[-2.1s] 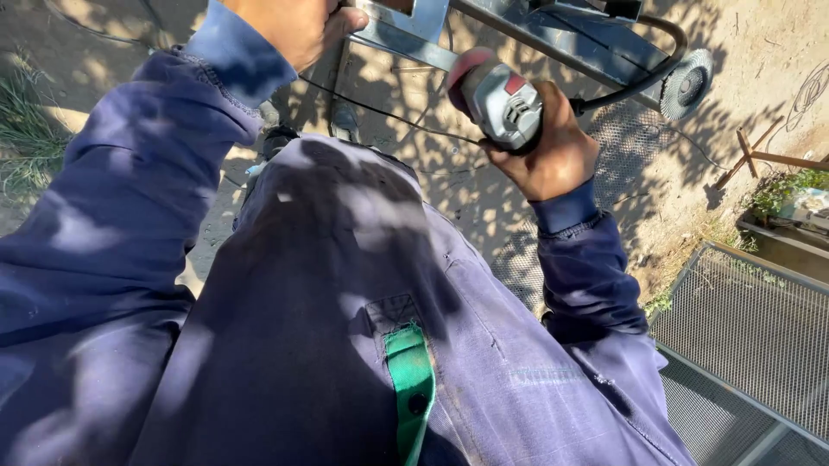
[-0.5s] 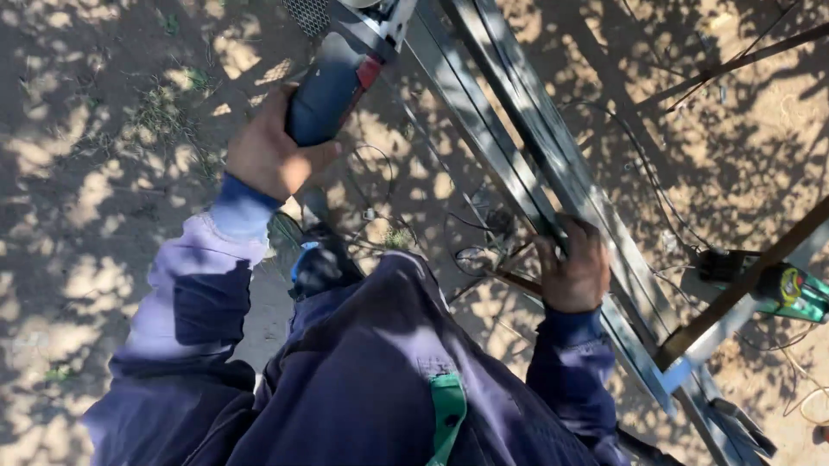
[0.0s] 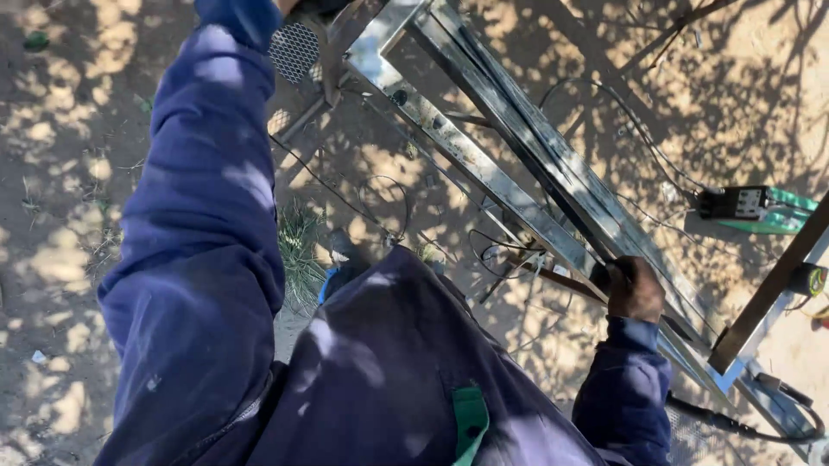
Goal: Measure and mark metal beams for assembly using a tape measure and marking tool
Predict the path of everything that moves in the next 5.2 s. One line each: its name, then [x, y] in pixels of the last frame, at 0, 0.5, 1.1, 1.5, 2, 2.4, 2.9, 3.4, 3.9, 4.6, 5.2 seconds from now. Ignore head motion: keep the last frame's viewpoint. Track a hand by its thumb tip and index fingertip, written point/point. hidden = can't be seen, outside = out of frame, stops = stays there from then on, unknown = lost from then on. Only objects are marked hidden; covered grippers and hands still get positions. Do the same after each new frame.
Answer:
angle grinder: [360, 112] outside outside outside outside outside outside outside hidden hidden hidden
long galvanized metal bar: [551, 201] [568, 200] [530, 220] [535, 229] [520, 224] [531, 227] [564, 198] [556, 192] [583, 201] [591, 206] [591, 206]
black and yellow tape measure: [810, 280] [810, 280] [810, 280] [810, 280] [810, 280] [810, 280] [810, 280] [810, 280] [810, 280] [808, 280] [625, 450]
black marker: hidden hidden hidden hidden [603, 259] [606, 265] [621, 238] [610, 229] [635, 263] [678, 321] hidden
right hand: [607, 266]/[618, 262] [595, 251]/[594, 248] [595, 261]/[597, 260] [593, 249]/[593, 257] [599, 248]/[601, 257] [597, 256]/[601, 261] [599, 240]/[616, 226] [597, 227]/[615, 216] [685, 267]/[710, 261] [773, 281]/[822, 270] outside/[651, 426]

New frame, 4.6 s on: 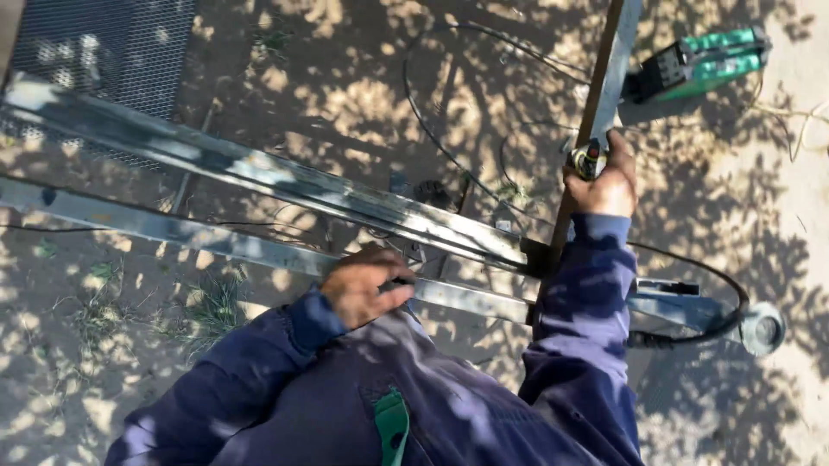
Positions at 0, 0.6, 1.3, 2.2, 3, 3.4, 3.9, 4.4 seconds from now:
black and yellow tape measure: [589, 159] [429, 440] outside outside outside outside outside outside
black marker: [395, 283] hidden hidden outside [822, 63] outside outside outside
left hand: [404, 278]/[414, 275] [413, 428]/[413, 385] outside outside outside/[802, 45] outside outside outside
right hand: [563, 175]/[601, 140] outside/[435, 402] outside outside outside outside/[820, 7] outside outside

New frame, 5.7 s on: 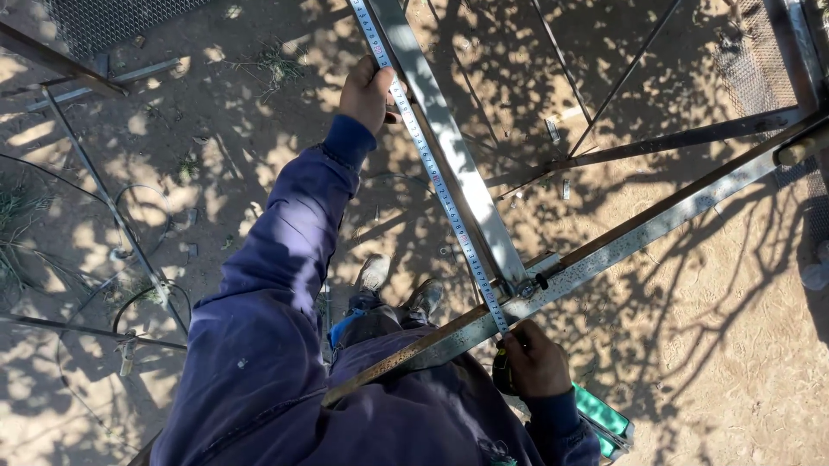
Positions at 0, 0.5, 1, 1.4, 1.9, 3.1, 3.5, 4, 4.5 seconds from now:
black and yellow tape measure: [506, 368] [516, 358] [520, 353] stops
black marker: hidden [398, 162] [406, 159] [409, 156] [419, 164] hidden hidden hidden hidden
left hand: [390, 71]/[396, 73] [407, 119]/[404, 117] [419, 134]/[410, 149] [420, 135]/[408, 153] [429, 141]/[424, 153] [429, 146]/[415, 162] stops
right hand: [509, 337]/[514, 343] [516, 334]/[525, 342] [524, 327]/[538, 339] [523, 329]/[533, 336] stops

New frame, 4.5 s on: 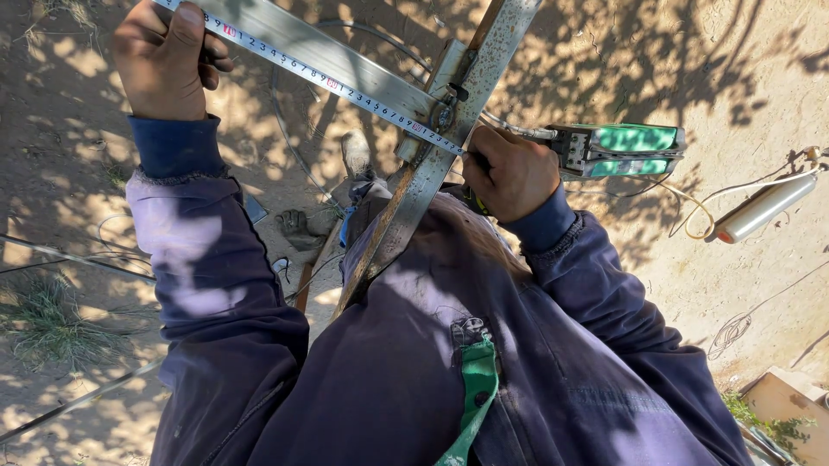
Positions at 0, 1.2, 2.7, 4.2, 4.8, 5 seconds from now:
black and yellow tape measure: [478, 193] [394, 314] outside outside outside outside
black marker: hidden hidden outside [69, 465] outside outside
left hand: [189, 12]/[197, 38] [343, 316]/[309, 292] outside outside outside outside
right hand: [468, 157]/[480, 161] [340, 312]/[354, 305] outside outside outside outside

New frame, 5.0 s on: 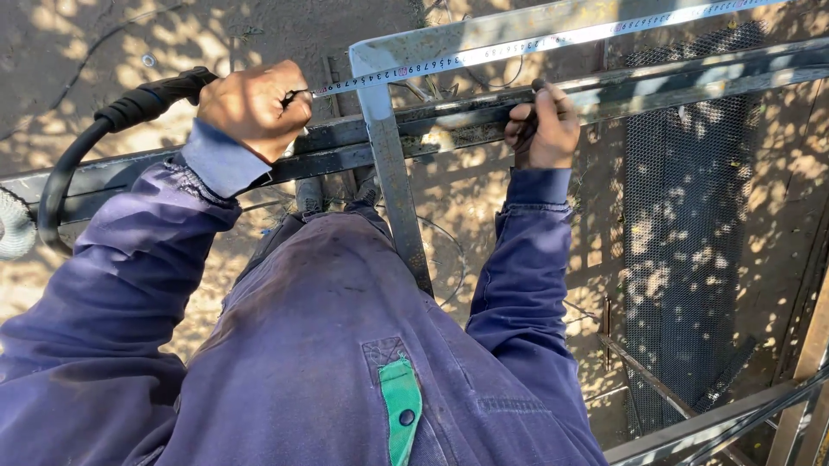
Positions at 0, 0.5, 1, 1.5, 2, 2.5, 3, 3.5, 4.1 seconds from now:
black and yellow tape measure: [288, 135] [292, 170] [394, 354] outside outside outside outside outside outside
black marker: [531, 114] [502, 188] [505, 318] [508, 412] hidden hidden hidden hidden hidden
left hand: [299, 97]/[294, 100] [319, 140]/[321, 152] [436, 344]/[424, 337] [529, 424]/[510, 417] [578, 415]/[569, 410] [625, 400]/[619, 397] [635, 393]/[634, 395] [630, 377]/[601, 370] [592, 445]/[583, 436]
right hand: [546, 90]/[540, 83] [507, 164]/[498, 156] [435, 345]/[419, 334] [424, 453]/[422, 440] outside outside outside outside outside

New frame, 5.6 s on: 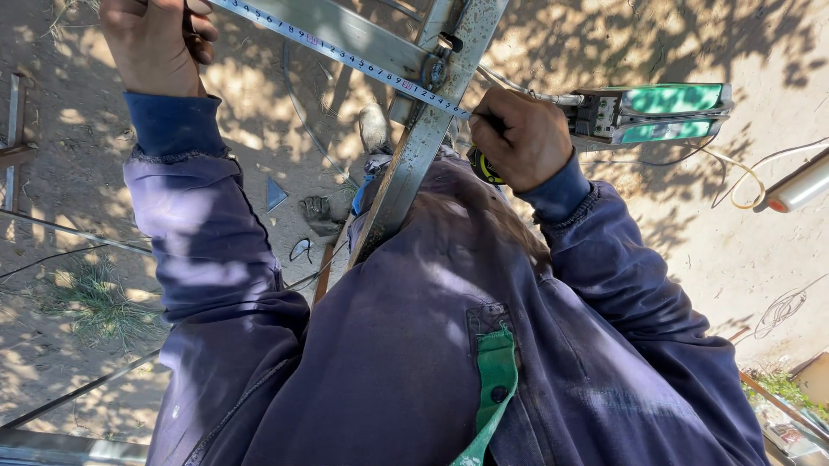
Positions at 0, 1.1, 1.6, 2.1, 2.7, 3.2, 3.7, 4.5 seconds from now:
black and yellow tape measure: [487, 163] [499, 188] [471, 151] [527, 100] [535, 93] [529, 137] [547, 146] [542, 145]
thin flat metal strip: hidden hidden hidden hidden outside [132, 35] [138, 18] outside
left hand: outside [384, 158]/[387, 139] outside outside outside [176, 58]/[228, 54] [183, 50]/[225, 44] [160, 18]/[205, 17]
right hand: [478, 122]/[481, 128] [462, 158]/[436, 153] [435, 105]/[414, 90] [489, 48]/[465, 39] [480, 39]/[447, 37] [470, 116]/[439, 100] [491, 115]/[464, 105] [489, 113]/[460, 100]

